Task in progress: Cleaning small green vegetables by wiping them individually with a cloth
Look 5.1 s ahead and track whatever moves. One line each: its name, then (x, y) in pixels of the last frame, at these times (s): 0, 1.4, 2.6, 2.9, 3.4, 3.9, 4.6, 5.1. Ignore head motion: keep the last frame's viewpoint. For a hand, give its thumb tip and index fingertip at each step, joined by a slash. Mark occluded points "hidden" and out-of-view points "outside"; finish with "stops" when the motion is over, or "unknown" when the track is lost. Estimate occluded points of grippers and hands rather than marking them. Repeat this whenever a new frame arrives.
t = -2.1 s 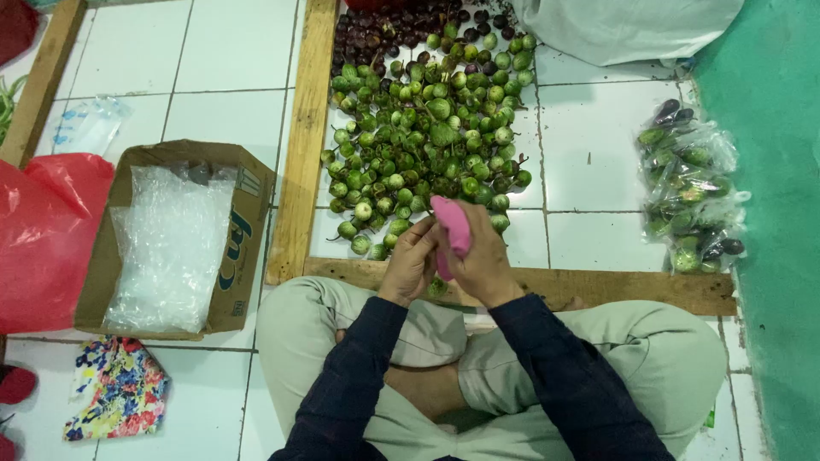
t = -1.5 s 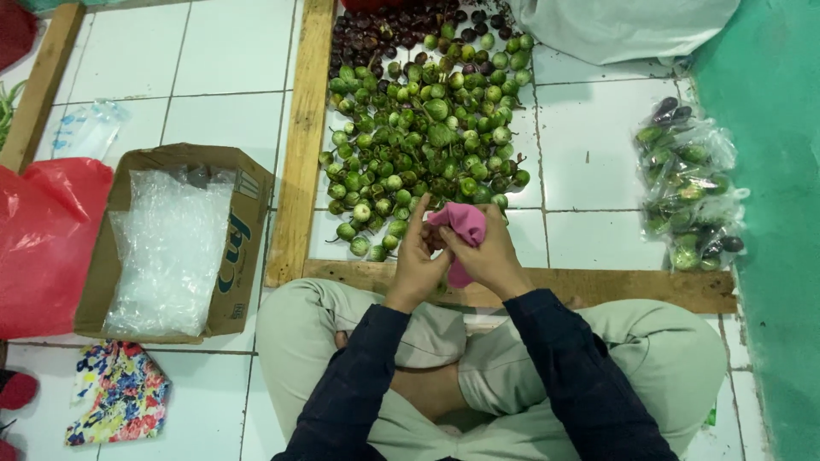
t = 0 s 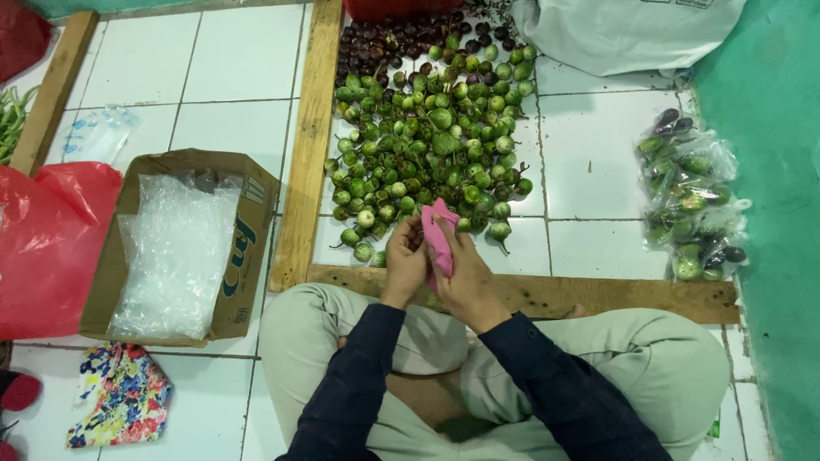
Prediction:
pink cloth: (438, 236) (458, 231) (460, 243) (436, 244) (429, 240) (454, 252) (460, 246) (469, 243)
small round green eggplant: hidden (438, 221) (444, 229) hidden hidden hidden (440, 236) (442, 248)
left hand: (433, 233)/(431, 220) (443, 226)/(446, 212) (437, 226)/(444, 217) (413, 219)/(427, 224) (412, 211)/(430, 226) (432, 232)/(446, 238) (438, 237)/(448, 236) (459, 255)/(451, 237)
right hand: (435, 251)/(436, 214) (444, 220)/(453, 211) (460, 218)/(453, 239) (429, 248)/(432, 220) (416, 255)/(417, 220) (432, 240)/(445, 236) (450, 234)/(453, 228) (448, 238)/(456, 231)

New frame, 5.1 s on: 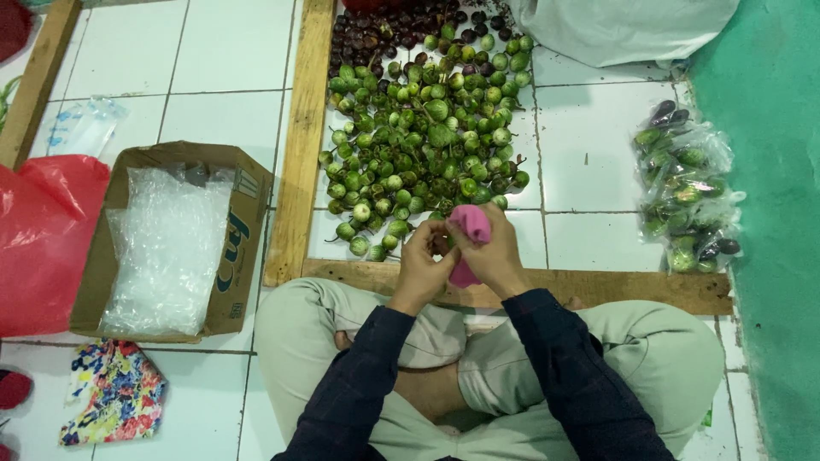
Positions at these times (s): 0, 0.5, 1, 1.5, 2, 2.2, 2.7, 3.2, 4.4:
pink cloth: (469, 236) (454, 240) (486, 233) (505, 248) (505, 241) (497, 244) (467, 229) (471, 237) (464, 231)
small round green eggplant: (442, 241) (436, 224) (411, 267) (418, 281) (416, 286) (416, 286) hidden hidden hidden
small round green eggplant: (391, 241) (391, 241) (391, 241) (391, 241) (406, 232) (414, 227) (435, 215) (457, 228) (452, 221)
left hand: (459, 248)/(451, 230) (443, 232)/(450, 227) (426, 267)/(410, 258) (428, 281)/(410, 276) (403, 247)/(385, 241) (393, 248)/(382, 249) (443, 224)/(434, 206) (463, 238)/(458, 218) (457, 231)/(453, 202)
right hand: (448, 230)/(456, 223) (440, 226)/(447, 225) (482, 201)/(478, 215) (501, 213)/(491, 222) (509, 201)/(488, 214) (481, 206)/(487, 227) (462, 210)/(455, 196) (462, 209)/(457, 218) (456, 212)/(451, 200)

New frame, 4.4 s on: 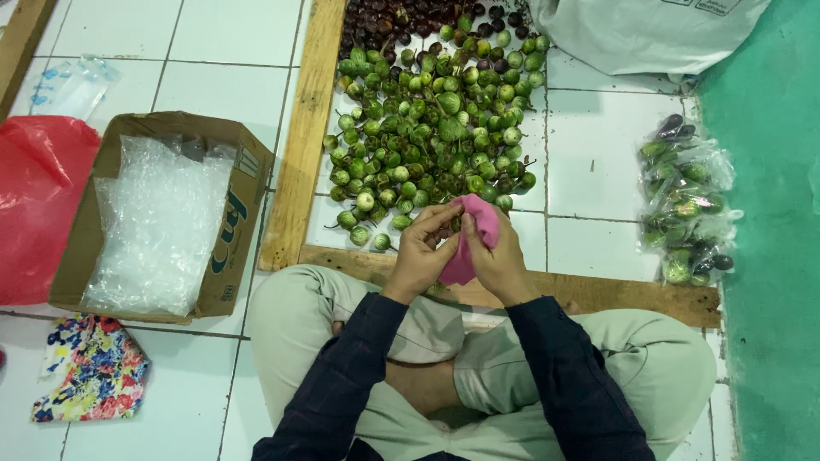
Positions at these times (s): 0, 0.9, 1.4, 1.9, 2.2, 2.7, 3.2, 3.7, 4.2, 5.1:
left hand: (462, 231)/(460, 202) (462, 233)/(460, 210) (460, 231)/(453, 204) (461, 234)/(459, 210) (459, 234)/(456, 211) (456, 229)/(454, 205) (455, 222)/(460, 209) (438, 218)/(445, 219) (440, 216)/(448, 220) (453, 226)/(451, 208)
right hand: (465, 214)/(459, 201) (468, 213)/(480, 214) (490, 196)/(474, 204) (464, 212)/(473, 216) (456, 210)/(459, 213) (467, 207)/(473, 211) (453, 220)/(465, 220) (451, 223)/(466, 201) (459, 222)/(463, 212) (489, 202)/(480, 200)

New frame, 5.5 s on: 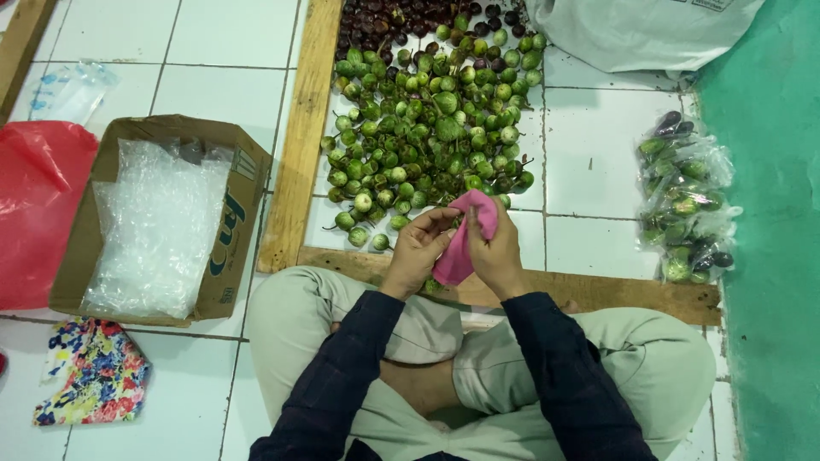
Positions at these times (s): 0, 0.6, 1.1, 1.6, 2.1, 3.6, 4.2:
small round green eggplant: (457, 219) (457, 214) (463, 222) (462, 222) hidden (460, 222) (443, 227)
left hand: (458, 231)/(456, 210) (456, 222)/(451, 204) (457, 229)/(457, 206) (458, 229)/(456, 215) (442, 219)/(451, 222) (452, 231)/(457, 213) (444, 218)/(450, 218)
right hand: (469, 209)/(465, 207) (467, 209)/(468, 207) (471, 207)/(470, 204) (467, 206)/(463, 206) (449, 220)/(457, 212) (472, 205)/(474, 208) (451, 224)/(455, 215)

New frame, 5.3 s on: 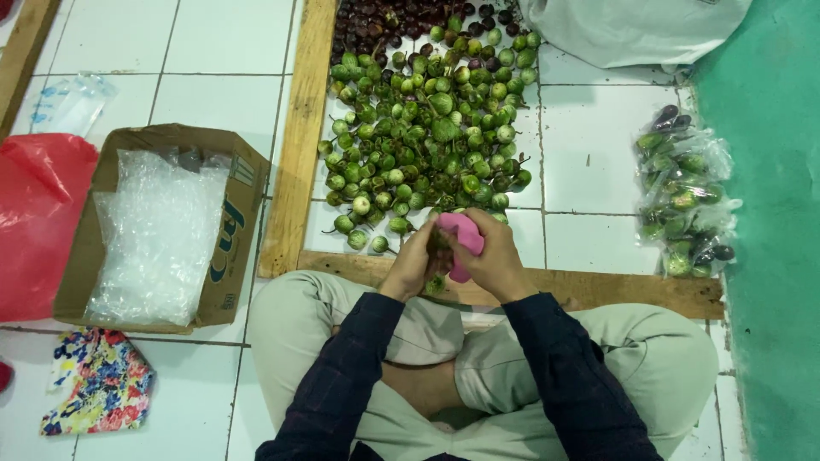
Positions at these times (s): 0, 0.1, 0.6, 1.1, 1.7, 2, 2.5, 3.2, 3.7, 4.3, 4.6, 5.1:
pink cloth: (461, 238) (467, 240) (483, 222) (464, 235) (458, 241) (462, 239) (497, 215) (459, 236) (453, 241) (472, 239) (484, 267) (477, 278)
small round green eggplant: (437, 239) (443, 239) (441, 223) (441, 229) (440, 236) (444, 237) (442, 221) (438, 235) (437, 240) (434, 244) (437, 263) hidden
left hand: (437, 215)/(455, 242) (444, 220)/(457, 240) (430, 211)/(438, 213) (451, 220)/(456, 225) (436, 209)/(451, 235) (446, 214)/(459, 226) (432, 215)/(445, 202) (440, 213)/(458, 231) (434, 215)/(449, 253) (438, 240)/(435, 232) (448, 256)/(445, 255) (437, 268)/(438, 270)
right hand: (440, 236)/(450, 230) (444, 233)/(448, 223) (469, 211)/(479, 192) (453, 218)/(461, 219) (441, 239)/(452, 220) (442, 227)/(446, 219) (499, 195)/(502, 195) (461, 211)/(454, 210) (451, 220)/(447, 223) (464, 223)/(476, 228) (478, 254)/(485, 250) (477, 276)/(496, 261)

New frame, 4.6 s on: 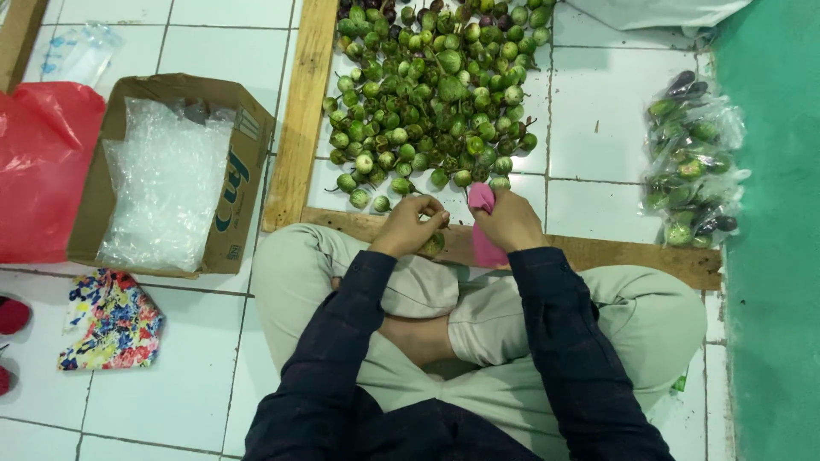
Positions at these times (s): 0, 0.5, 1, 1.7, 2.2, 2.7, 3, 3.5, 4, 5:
pink cloth: (484, 227) (478, 241) (470, 232) (486, 245) stops
small round green eggplant: (438, 222) hidden hidden hidden (432, 243) (432, 243) (432, 243) (432, 243) hidden hidden
small clear plastic bag: hidden hidden hidden hidden hidden (145, 192) (146, 181) (292, 176) (461, 162) (466, 174)
left hand: (449, 214)/(446, 213) (438, 227)/(439, 229) (433, 223)/(439, 214) (352, 217)/(353, 196) (149, 218)/(129, 212) (110, 206)/(106, 202) (120, 223)/(116, 220) (299, 203)/(266, 168) (451, 200)/(457, 180) (453, 189)/(458, 183)
right hand: (479, 212)/(487, 209) (477, 236)/(498, 223) (459, 245)/(471, 217) (372, 232)/(362, 221) (176, 240)/(168, 234) (149, 215)/(168, 192) (208, 103)/(184, 151) (317, 176)/(307, 175) (483, 178)/(473, 173) (484, 182)/(487, 152)

